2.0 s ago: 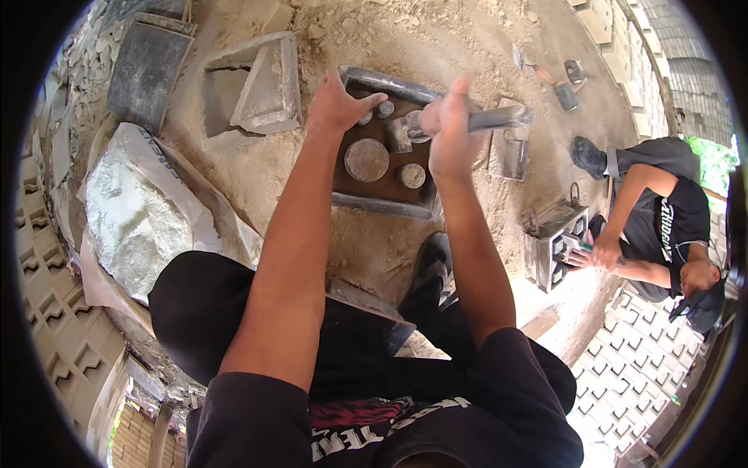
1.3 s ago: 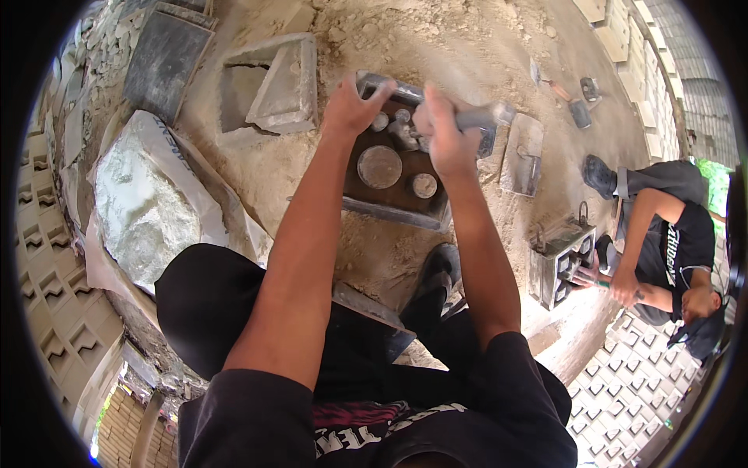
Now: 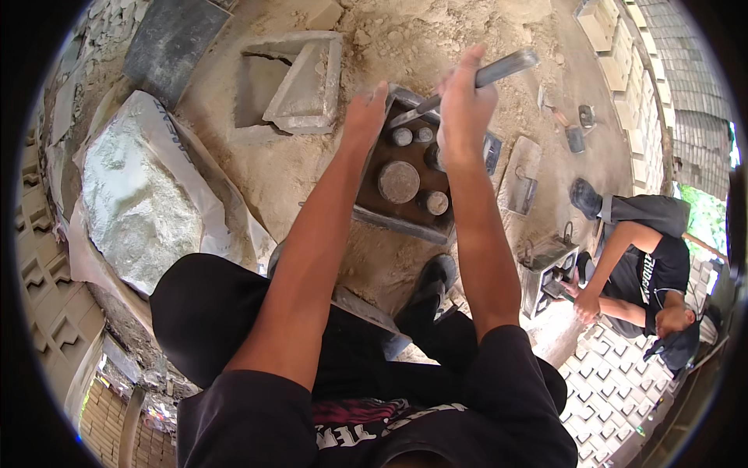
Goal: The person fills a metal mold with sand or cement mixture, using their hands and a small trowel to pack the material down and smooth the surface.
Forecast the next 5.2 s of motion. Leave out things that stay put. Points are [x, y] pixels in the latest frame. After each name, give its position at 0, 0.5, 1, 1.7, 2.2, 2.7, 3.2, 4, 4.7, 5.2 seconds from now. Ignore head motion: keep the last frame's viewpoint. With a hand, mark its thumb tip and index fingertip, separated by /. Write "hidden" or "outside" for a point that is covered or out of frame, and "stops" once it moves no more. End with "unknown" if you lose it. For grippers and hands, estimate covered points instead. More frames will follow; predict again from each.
metal tamper with long handle and flat head: [462, 87] [453, 94] [438, 140] [525, 219] [483, 230] [477, 236] stops
small trowel with dark rectangular blade: [491, 156] [491, 156] [491, 156] [491, 156] [491, 156] [479, 168] [486, 161] [477, 89] [448, 63] [481, 73]
left hand: [385, 83]/[381, 103] [387, 84]/[379, 108] [353, 61]/[352, 66] [454, 67]/[447, 75] [463, 180]/[471, 155] [472, 170]/[479, 148] [441, 89]/[422, 87] [427, 79]/[408, 83] [424, 84]/[410, 90] [425, 80]/[411, 84]
right hand: [478, 50]/[450, 86] [432, 64]/[434, 97] [405, 110]/[409, 139] [506, 194]/[507, 192] [480, 195]/[486, 196] [462, 187]/[475, 188] [466, 181]/[478, 181] [484, 94]/[484, 110] [451, 65]/[453, 78] [483, 81]/[483, 99]

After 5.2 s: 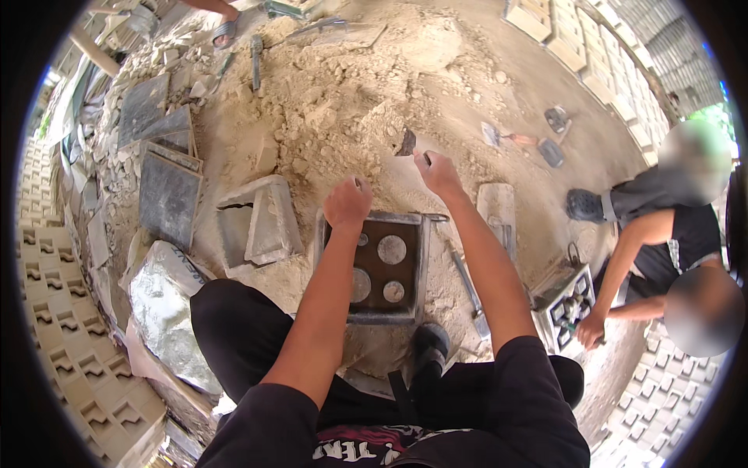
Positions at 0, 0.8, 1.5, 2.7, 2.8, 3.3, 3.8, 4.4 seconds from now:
small trowel with dark rectangular blade: [410, 147] [436, 290] [434, 306] [470, 273] [485, 242] [423, 178] [365, 163] [402, 195]
left hand: [361, 181]/[354, 187] [423, 195]/[431, 198] [432, 255]/[427, 222] [386, 209]/[385, 188] [364, 189]/[356, 176] [362, 197]/[350, 208] [364, 198]/[352, 212] [330, 175]/[338, 173]
right hand: [414, 154]/[426, 168] [430, 278]/[436, 286] [418, 291]/[427, 290] [462, 269]/[458, 274] [471, 245]/[479, 244] [435, 183]/[444, 185] [373, 162]/[381, 164] [409, 187]/[423, 183]

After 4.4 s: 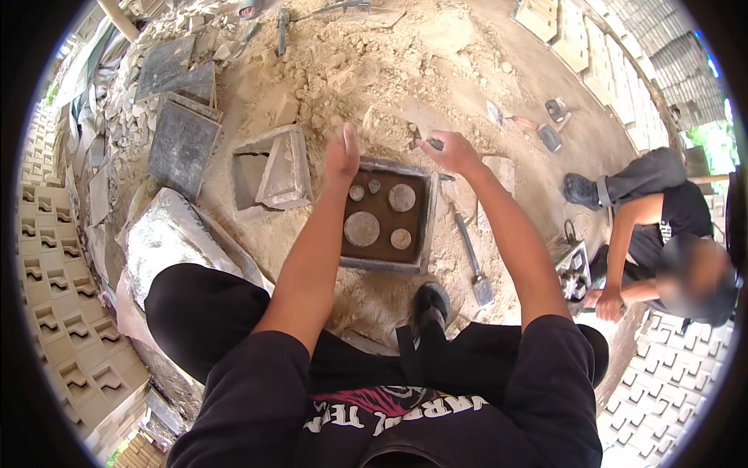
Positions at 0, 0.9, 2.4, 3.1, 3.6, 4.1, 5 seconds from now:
small trowel with dark rectangular blade: [416, 140] [443, 163] [371, 125] [353, 152] [366, 159] [454, 143] [389, 116]
left hand: [348, 127]/[355, 129] [398, 175]/[399, 159] [336, 161]/[335, 166] [300, 170]/[324, 170] [332, 201]/[322, 183] [353, 205]/[354, 181] [382, 156]/[371, 147]
right hand: [420, 143]/[432, 145] [457, 175]/[465, 168] [376, 129]/[386, 129] [362, 155]/[364, 142] [382, 155]/[383, 144] [459, 145]/[468, 147] [395, 120]/[403, 125]

